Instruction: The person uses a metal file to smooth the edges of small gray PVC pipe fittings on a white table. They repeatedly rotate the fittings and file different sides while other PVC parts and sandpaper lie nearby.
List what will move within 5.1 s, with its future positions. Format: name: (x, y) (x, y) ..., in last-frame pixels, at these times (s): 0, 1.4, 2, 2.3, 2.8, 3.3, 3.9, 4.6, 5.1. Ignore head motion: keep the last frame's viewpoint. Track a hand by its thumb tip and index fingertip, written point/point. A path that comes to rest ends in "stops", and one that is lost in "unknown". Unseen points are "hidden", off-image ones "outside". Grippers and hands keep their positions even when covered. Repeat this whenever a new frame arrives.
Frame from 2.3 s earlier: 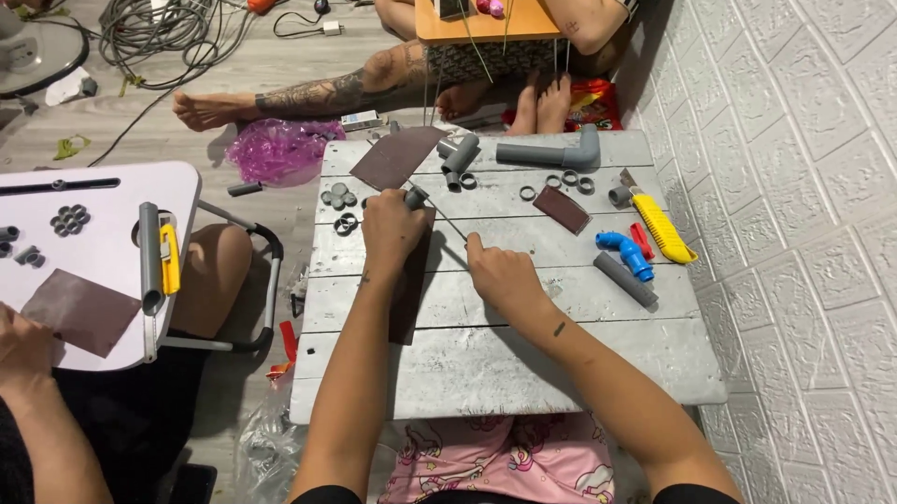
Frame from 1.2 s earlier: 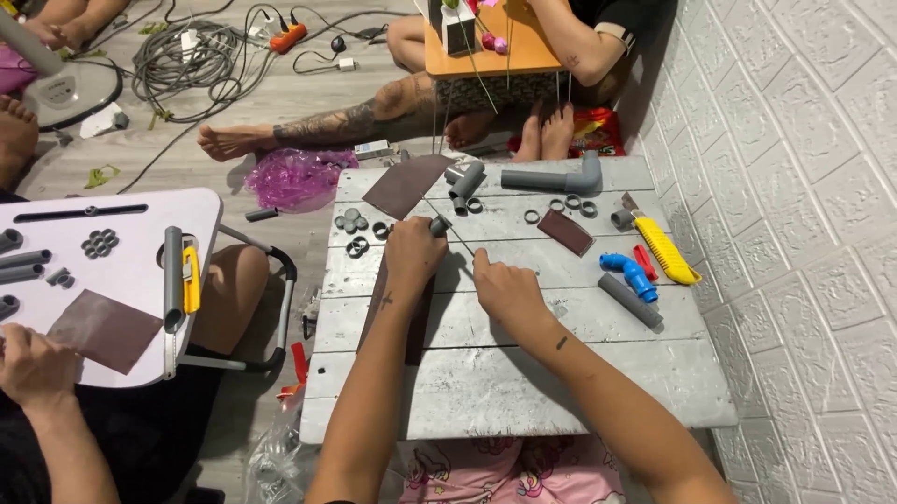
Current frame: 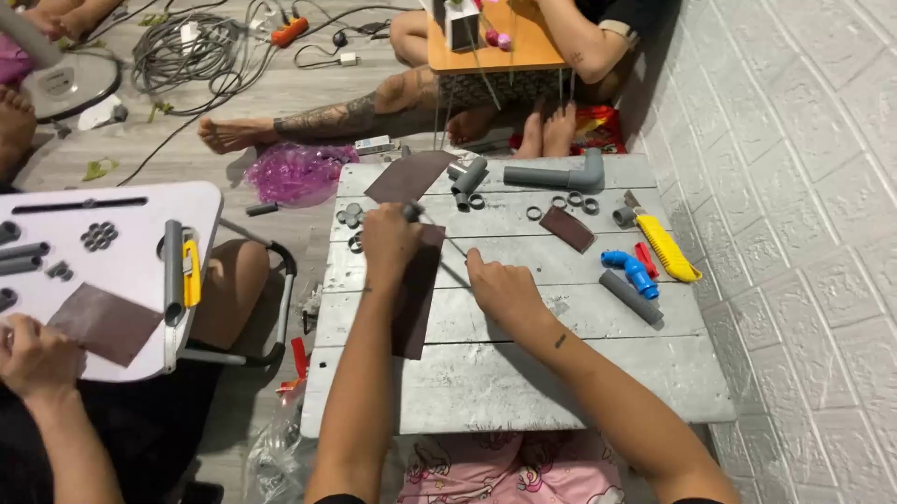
short gray PVC pipe piece: (409, 213) (346, 211) (461, 232) (466, 232) (448, 227) (452, 227) (445, 229) (435, 221) (429, 222)
long thin metal file: (442, 232) (503, 248) (471, 222) (471, 213) (472, 224) (448, 206) (449, 219) (448, 233) (445, 232)
left hand: (407, 226)/(405, 224) (353, 223)/(349, 223) (460, 247)/(452, 247) (463, 247)/(454, 246) (438, 238)/(434, 231) (440, 238)/(435, 234) (432, 242)/(431, 236) (425, 238)/(421, 232) (415, 237)/(417, 229)
right hand: (487, 277)/(481, 261) (528, 284)/(530, 282) (484, 260)/(490, 265) (487, 260)/(493, 264) (486, 266)/(488, 273) (475, 271)/(482, 274) (474, 273)/(476, 273) (469, 275)/(477, 284) (469, 276)/(476, 282)

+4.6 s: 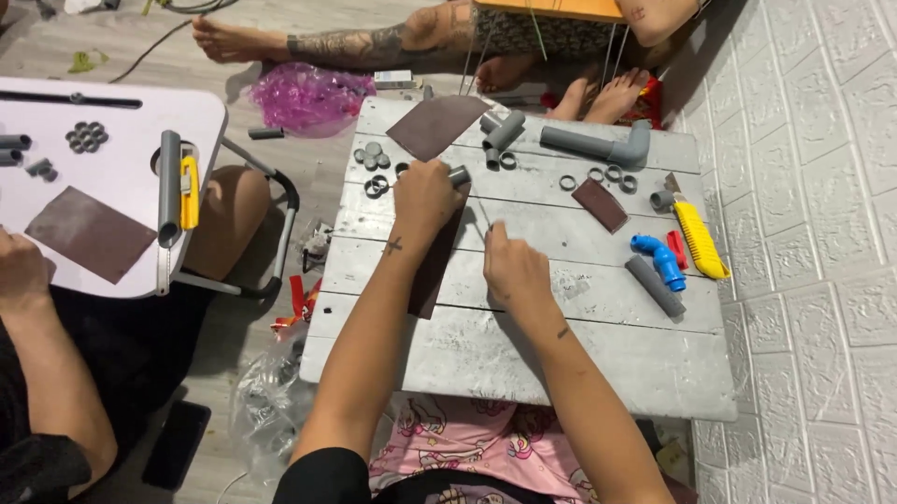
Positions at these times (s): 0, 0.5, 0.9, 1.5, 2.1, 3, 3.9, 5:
short gray PVC pipe piece: (457, 176) (451, 177) (446, 176) (457, 180) (450, 173) (460, 175) (444, 175) (439, 168)
left hand: (444, 193)/(440, 186) (433, 191)/(437, 182) (434, 187)/(435, 180) (442, 186)/(438, 183) (443, 183)/(440, 176) (449, 189)/(445, 182) (437, 186)/(431, 182) (428, 185)/(423, 180)
right hand: (489, 240)/(495, 250) (489, 241)/(494, 248) (488, 243)/(493, 250) (488, 242)/(493, 249) (489, 241)/(493, 250) (508, 243)/(506, 231) (506, 248)/(498, 236) (504, 252)/(498, 236)

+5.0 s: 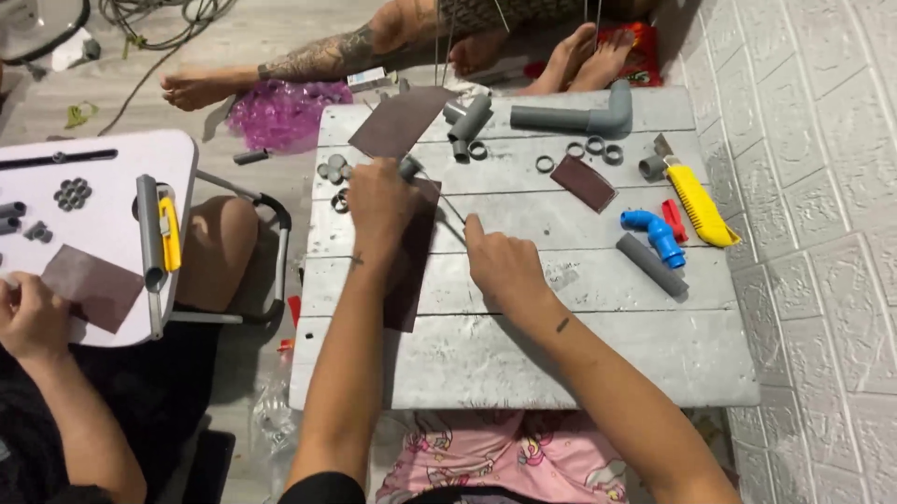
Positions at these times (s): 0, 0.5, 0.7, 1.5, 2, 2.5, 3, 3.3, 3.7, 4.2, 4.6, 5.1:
short gray PVC pipe piece: (406, 168) (408, 166) (385, 165) (407, 165) (429, 167) (440, 170) (426, 174) (433, 178) (431, 183) (427, 181) (433, 191) (423, 179)
long thin metal file: (437, 193) (444, 195) (431, 207) (451, 223) (450, 205) (446, 173) (460, 197) (431, 169) (428, 170) (439, 213) (450, 215) (426, 161)
left hand: (397, 188)/(392, 183) (393, 181)/(387, 173) (383, 184)/(376, 177) (422, 186)/(405, 174) (422, 191)/(410, 179) (422, 191)/(412, 184) (416, 191)/(410, 188) (421, 193)/(416, 189) (418, 192)/(413, 188) (415, 196)/(414, 192) (424, 195)/(421, 195) (429, 191)/(417, 190)
right hand: (480, 249)/(474, 233) (482, 246)/(477, 235) (485, 268)/(479, 254) (482, 272)/(482, 258) (481, 259)/(481, 246) (470, 252)/(471, 245) (480, 272)/(485, 278) (467, 252)/(475, 254) (463, 251)/(469, 255) (463, 256)/(470, 255) (476, 262)/(476, 250) (487, 235)/(488, 236)

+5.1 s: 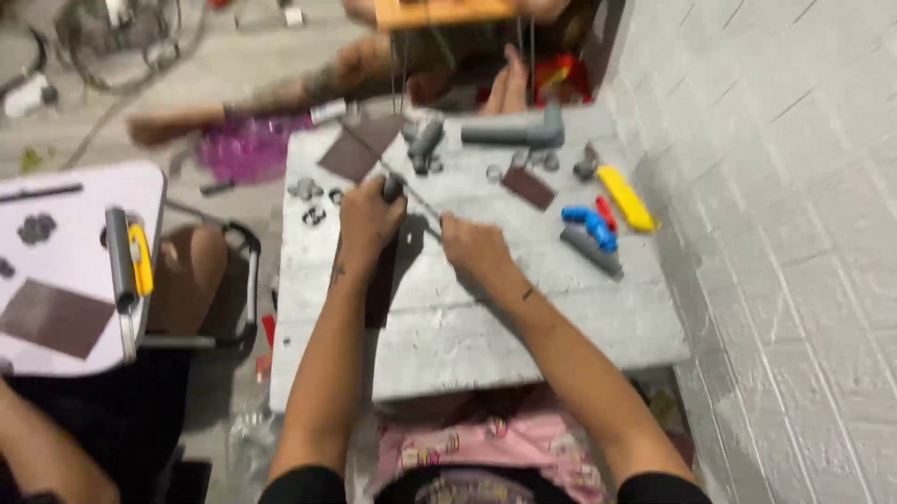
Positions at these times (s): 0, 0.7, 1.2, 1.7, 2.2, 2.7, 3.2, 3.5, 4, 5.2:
short gray PVC pipe piece: (391, 189) (393, 176) (392, 198) (407, 193) (419, 198) (419, 188) (435, 194) (448, 210) (461, 210) (447, 182)
long thin metal file: (392, 171) (414, 181) (416, 213) (417, 199) (418, 192) (444, 233) (447, 221) (471, 255) (490, 255) (481, 196)
left hand: (397, 199)/(386, 199) (395, 198)/(385, 186) (388, 205)/(378, 207) (396, 210)/(385, 205) (409, 211)/(402, 206) (410, 205)/(402, 200) (435, 217)/(421, 206) (443, 220)/(430, 210) (459, 221)/(453, 207) (438, 189)/(432, 190)
right hand: (452, 234)/(454, 235) (449, 233)/(450, 238) (440, 246)/(445, 245) (438, 244)/(446, 250) (436, 229)/(448, 235) (473, 301)/(486, 314) (461, 275)/(471, 289) (488, 324)/(499, 334) (510, 324)/(514, 337) (481, 247)/(482, 251)

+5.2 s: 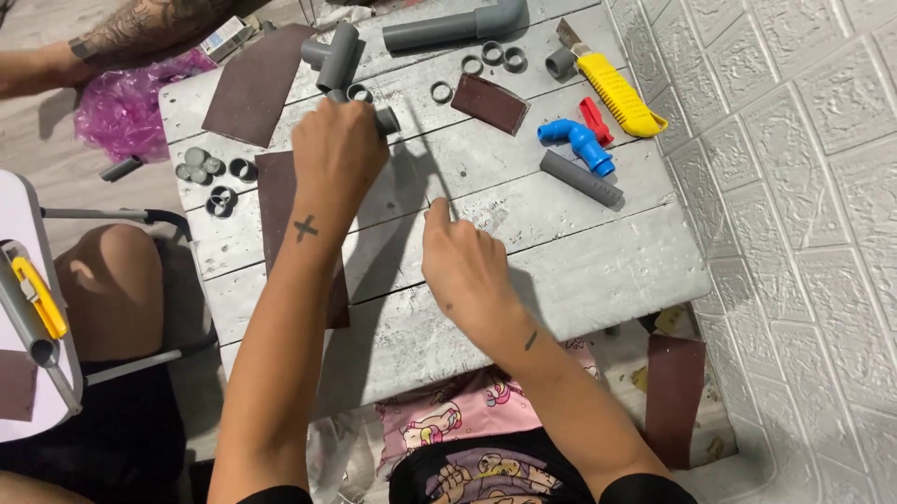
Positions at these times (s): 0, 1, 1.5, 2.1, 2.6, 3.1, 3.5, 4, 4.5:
short gray PVC pipe piece: (383, 122) (360, 135) (373, 164) (357, 153) (337, 159) (270, 149) (281, 155) (326, 162) (340, 171)
long thin metal file: (423, 144) (402, 180) (418, 216) (416, 207) (370, 181) (355, 134) (364, 129) (366, 117) (352, 130)
left hand: (373, 135)/(366, 138) (363, 163)/(338, 154) (375, 188)/(370, 175) (365, 190)/(357, 182) (351, 183)/(342, 188) (296, 150)/(295, 171) (313, 147)/(308, 172) (359, 163)/(356, 165) (381, 171)/(360, 169)
right hand: (436, 216)/(441, 214) (439, 251)/(452, 241) (451, 272)/(463, 262) (457, 278)/(466, 277) (455, 263)/(464, 255) (468, 130)/(461, 130) (466, 117)/(467, 113) (458, 121)/(449, 120) (461, 129)/(453, 125)

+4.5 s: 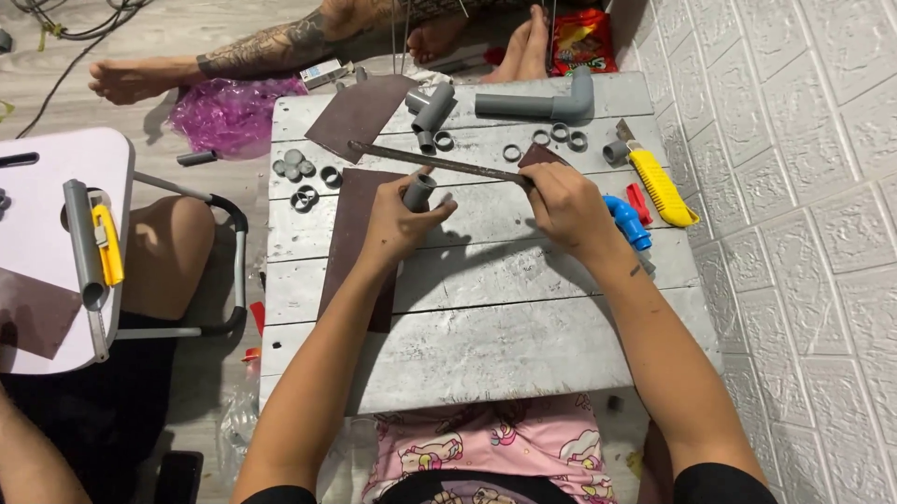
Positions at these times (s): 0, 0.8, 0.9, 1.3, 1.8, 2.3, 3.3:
short gray PVC pipe piece: (418, 193) (438, 197) (439, 198) (438, 198) (416, 187) (428, 195) (429, 204)
long thin metal file: (436, 162) (437, 173) (433, 171) (426, 180) (404, 175) (423, 191) (420, 203)
left hand: (453, 201)/(435, 196) (463, 203)/(453, 200) (463, 203)/(453, 201) (461, 204)/(454, 203) (435, 201)/(433, 210) (452, 212)/(446, 220) (468, 217)/(424, 255)
right hand: (529, 182)/(521, 177) (498, 211)/(502, 210) (495, 214)/(498, 212) (496, 217)/(498, 213) (504, 208)/(499, 203) (518, 197)/(516, 196) (517, 189)/(518, 197)

